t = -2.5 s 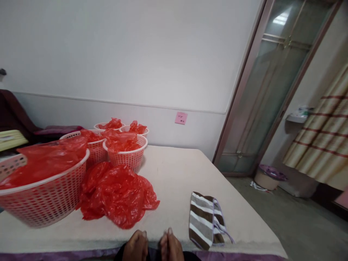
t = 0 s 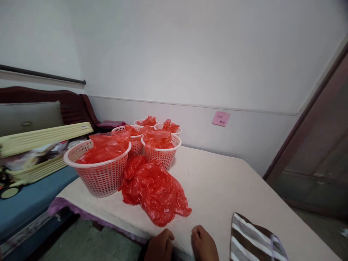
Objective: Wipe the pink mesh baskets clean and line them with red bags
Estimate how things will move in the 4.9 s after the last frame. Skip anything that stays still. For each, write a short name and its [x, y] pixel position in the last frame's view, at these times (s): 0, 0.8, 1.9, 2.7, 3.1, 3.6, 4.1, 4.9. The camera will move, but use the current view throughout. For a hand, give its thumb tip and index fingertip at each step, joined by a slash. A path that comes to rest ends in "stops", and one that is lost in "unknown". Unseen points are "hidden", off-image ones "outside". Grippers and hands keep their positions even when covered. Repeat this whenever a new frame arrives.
pile of empty red plastic bags: [154, 189] [154, 189] [154, 189] [154, 189] [155, 188] [154, 185] [154, 184] [161, 188]
left hand: [167, 240]/[172, 241] [168, 234]/[169, 242] [167, 232]/[167, 244] [159, 226]/[157, 214] [160, 221]/[160, 212] [161, 203]/[160, 188] [159, 197]/[156, 185] [156, 152]/[155, 148]

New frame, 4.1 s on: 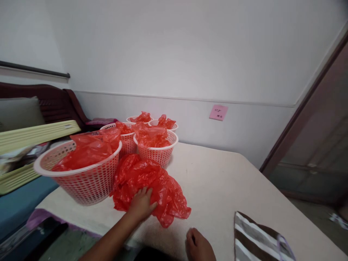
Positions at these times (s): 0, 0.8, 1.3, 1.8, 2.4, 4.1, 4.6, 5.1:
pink mesh basket: [156, 152] [157, 151] [160, 152] [186, 166] stops
filled red plastic bag: [154, 138] [154, 138] [156, 138] [183, 146] stops
pile of empty red plastic bags: [148, 188] [156, 194] [156, 194] [156, 194] [151, 192] [140, 179] [139, 175] [142, 175]
left hand: [155, 202]/[152, 188] [150, 152]/[148, 147] [159, 154]/[156, 152] [178, 159]/[176, 159] [174, 256]/[187, 227] [163, 209]/[167, 196] [163, 189]/[162, 185] [172, 153]/[167, 150]

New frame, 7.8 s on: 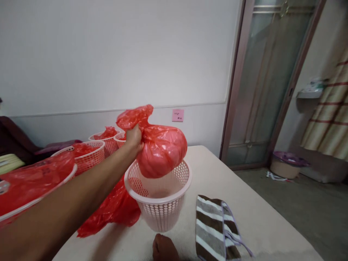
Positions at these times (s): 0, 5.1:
filled red plastic bag: [159, 146] [194, 145]
left hand: [147, 119]/[143, 124] [174, 246]/[184, 234]
right hand: [150, 240]/[153, 230] [229, 211]/[232, 211]

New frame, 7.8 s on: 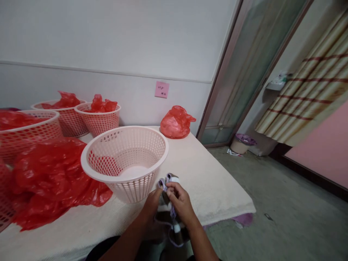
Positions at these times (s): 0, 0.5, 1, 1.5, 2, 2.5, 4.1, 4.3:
brown, grey and white striped cloth: [169, 204] [168, 205] [178, 192] [181, 193] [178, 195] [181, 196] [178, 198] [178, 196]
right hand: [170, 190]/[168, 186] [168, 197]/[167, 193] [201, 183]/[200, 181] [167, 198]/[168, 188] [183, 191]/[179, 190] [211, 187]/[208, 188] [194, 195]/[194, 195] [192, 191]/[189, 190]

